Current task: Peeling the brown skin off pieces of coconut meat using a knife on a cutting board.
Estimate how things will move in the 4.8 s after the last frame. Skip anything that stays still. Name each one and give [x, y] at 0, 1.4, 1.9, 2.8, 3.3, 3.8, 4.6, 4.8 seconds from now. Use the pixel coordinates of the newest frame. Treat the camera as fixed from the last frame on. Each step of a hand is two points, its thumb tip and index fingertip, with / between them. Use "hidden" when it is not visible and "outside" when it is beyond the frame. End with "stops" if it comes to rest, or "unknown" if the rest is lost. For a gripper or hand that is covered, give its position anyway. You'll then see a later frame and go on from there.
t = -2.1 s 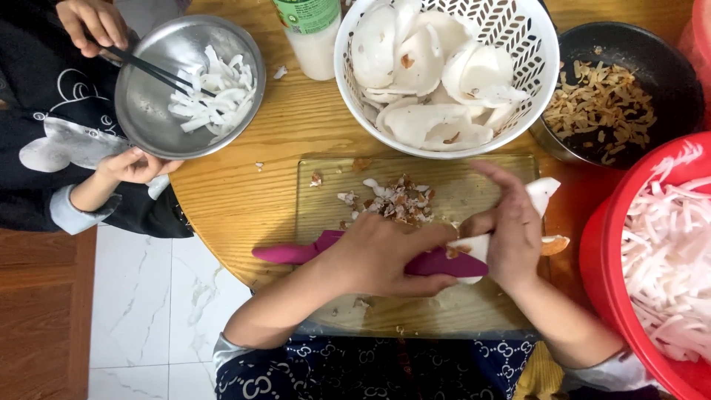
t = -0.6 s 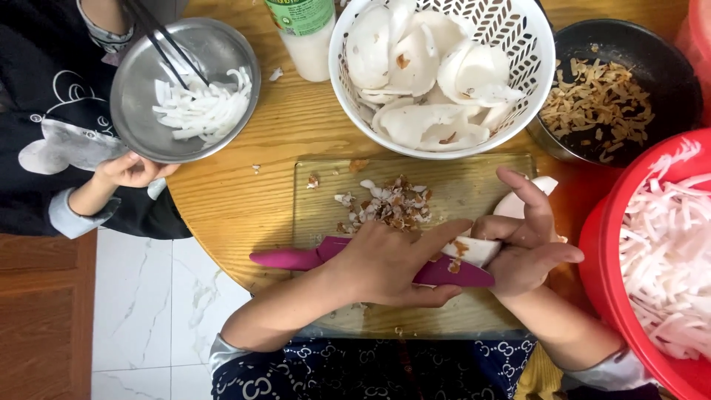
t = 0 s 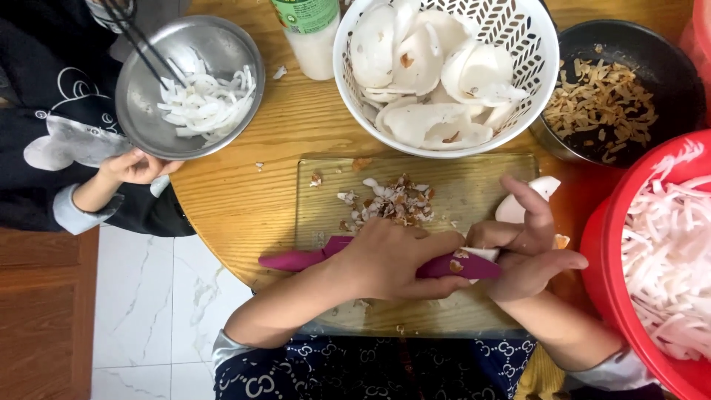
magenta kitchen knife: [380, 259] [375, 259] [378, 261] [377, 261] [376, 263] [380, 260] [365, 256] [370, 255]
left hand: [463, 285]/[453, 249] [457, 286]/[468, 224] [463, 293]/[465, 247] [460, 287]/[455, 255] [458, 289]/[468, 243] [465, 286]/[461, 254] [451, 286]/[453, 244] [453, 288]/[448, 255]
right hand: [575, 262]/[507, 180] [579, 279]/[511, 178] [588, 298]/[518, 184] [571, 304]/[508, 188] [580, 293]/[507, 178] [566, 283]/[486, 184] [565, 285]/[477, 174] [571, 287]/[474, 176]

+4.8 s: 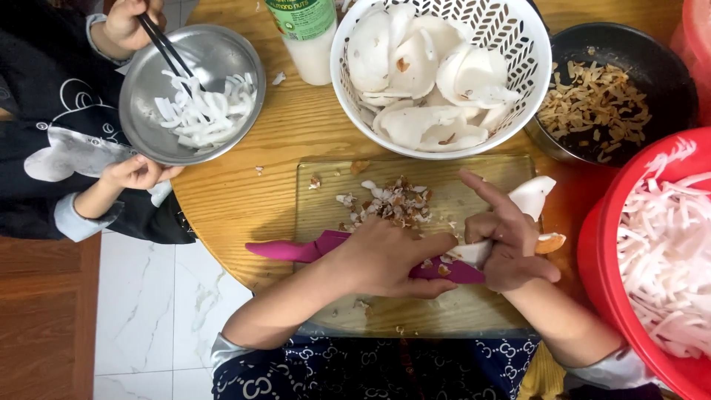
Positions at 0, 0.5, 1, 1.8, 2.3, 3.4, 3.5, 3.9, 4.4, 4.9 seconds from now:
magenta kitchen knife: [367, 256] [374, 261] [377, 263] [373, 266] [331, 239] [299, 259] [307, 258] [304, 288] [321, 304] [320, 386]
mostly peeled white coconut piece: [471, 253] [479, 256] [477, 245] [474, 229] [477, 218] [443, 263] stops
left hand: [448, 287]/[443, 254] [458, 290]/[446, 264] [463, 284]/[454, 257] [464, 283]/[452, 252] [418, 227]/[412, 176] [370, 253]/[386, 165] [373, 256]/[389, 171] [380, 299]/[393, 254] [368, 260]/[352, 272] [295, 333]/[312, 293]
right hand: [563, 283]/[468, 177] [583, 286]/[476, 170] [568, 305]/[516, 167] [575, 285]/[545, 152] [562, 167]/[481, 153] [378, 257]/[384, 219] [381, 257]/[392, 217] [440, 221]/[440, 212] [391, 267]/[387, 262] [425, 303]/[439, 268]

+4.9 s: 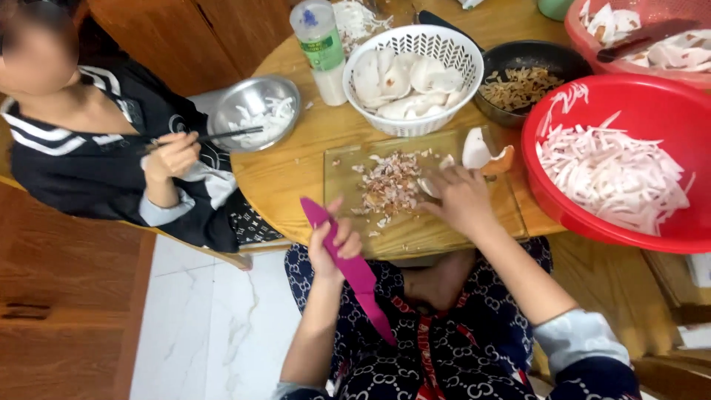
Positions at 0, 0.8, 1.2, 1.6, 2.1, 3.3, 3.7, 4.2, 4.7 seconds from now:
magenta kitchen knife: [349, 267] [379, 275] [354, 282] [359, 230] [395, 199] [374, 222] [379, 206] [333, 234] [292, 225]
mostly peeled white coconut piece: [431, 186] [438, 82] hidden hidden hidden hidden hidden hidden hidden
left hand: [330, 223]/[340, 196] [395, 294]/[392, 264] [376, 277]/[372, 272] [359, 235]/[355, 246] [394, 222]/[391, 224] [378, 224]/[383, 202] [359, 230]/[354, 233] [331, 245]/[317, 240] [297, 218]/[303, 227]
right hand: [420, 206]/[425, 177] [428, 88]/[441, 66] [484, 178]/[474, 171] [497, 185]/[488, 182] [531, 185]/[507, 168] [412, 216]/[391, 188] [383, 246]/[356, 222] [396, 194]/[387, 189] [400, 138]/[400, 141]

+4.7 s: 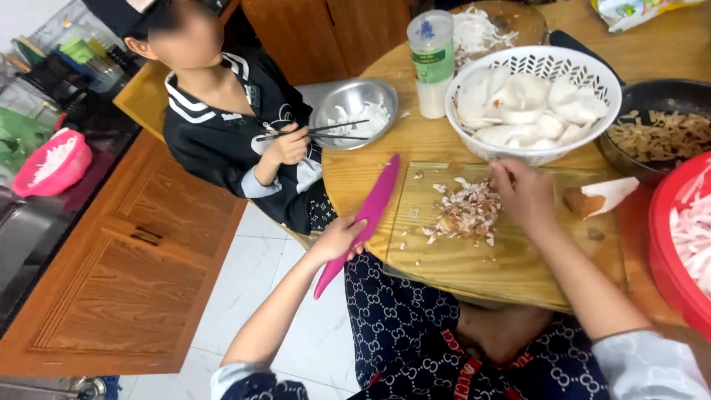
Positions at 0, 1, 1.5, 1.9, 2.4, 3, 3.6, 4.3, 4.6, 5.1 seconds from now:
magenta kitchen knife: [359, 227] [415, 200] [393, 232] [359, 265] [371, 289] [414, 279] [394, 269] [445, 283] [442, 255] [413, 237]
pile of brown and white coconut peelings: [468, 210] [473, 211] [486, 204] [463, 213] [471, 210] [494, 216] [494, 216] [494, 216] [484, 206] [469, 207]
left hand: [365, 222]/[369, 231] [411, 207]/[403, 209] [394, 229]/[407, 232] [361, 262]/[364, 274] [373, 287]/[378, 293] [422, 275]/[422, 282] [400, 268]/[409, 259] [446, 291]/[436, 291] [436, 266]/[434, 261] [414, 234]/[426, 233]
right hand: [491, 167]/[490, 170] [512, 168]/[499, 163] [433, 236]/[430, 199] [473, 195]/[476, 188] [497, 183]/[496, 184] [459, 221]/[455, 202] [449, 231]/[436, 213] [542, 165]/[532, 161] [546, 159]/[535, 165] [448, 242]/[439, 200]

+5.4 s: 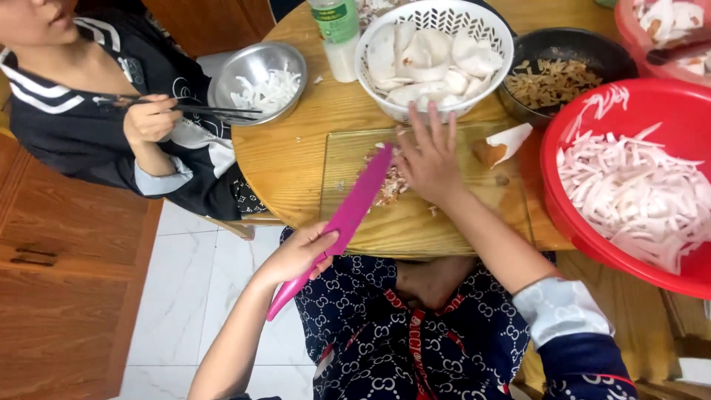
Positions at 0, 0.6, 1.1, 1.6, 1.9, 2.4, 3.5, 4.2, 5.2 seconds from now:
magenta kitchen knife: [336, 231] [306, 224] [286, 260] [325, 198] [313, 174] [333, 199] [324, 184] [329, 195] [330, 200]
left hand: [334, 233]/[346, 231] [307, 238]/[296, 211] [280, 269]/[285, 255] [315, 213]/[320, 225] [315, 189]/[326, 188] [324, 199]/[340, 207] [326, 184]/[332, 189] [321, 189]/[317, 181] [458, 220]/[464, 169]
right hand: [392, 154]/[388, 124] [371, 191]/[366, 169] [420, 155]/[416, 139] [424, 167]/[403, 153] [411, 175]/[413, 175] [436, 207]/[439, 193] [427, 197]/[431, 198] [444, 195]/[439, 190] [463, 207]/[429, 184]

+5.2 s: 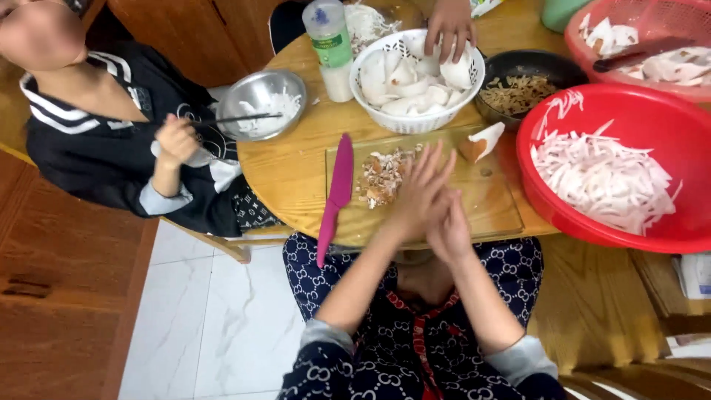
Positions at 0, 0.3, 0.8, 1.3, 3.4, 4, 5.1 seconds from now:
magenta kitchen knife: [336, 199] [336, 199] [336, 199] [336, 199] [336, 199] [329, 196] [353, 245]
left hand: [457, 193]/[458, 151] [420, 160]/[425, 148] [468, 227]/[456, 191] [414, 198]/[415, 184] [427, 302]/[432, 310] [333, 202]/[326, 192] [355, 251]/[362, 247]
right hand: [461, 183]/[429, 168] [460, 159]/[453, 168] [484, 164]/[472, 161] [471, 183]/[460, 180] [423, 232]/[424, 237] [427, 370]/[428, 363] [465, 162]/[479, 139]

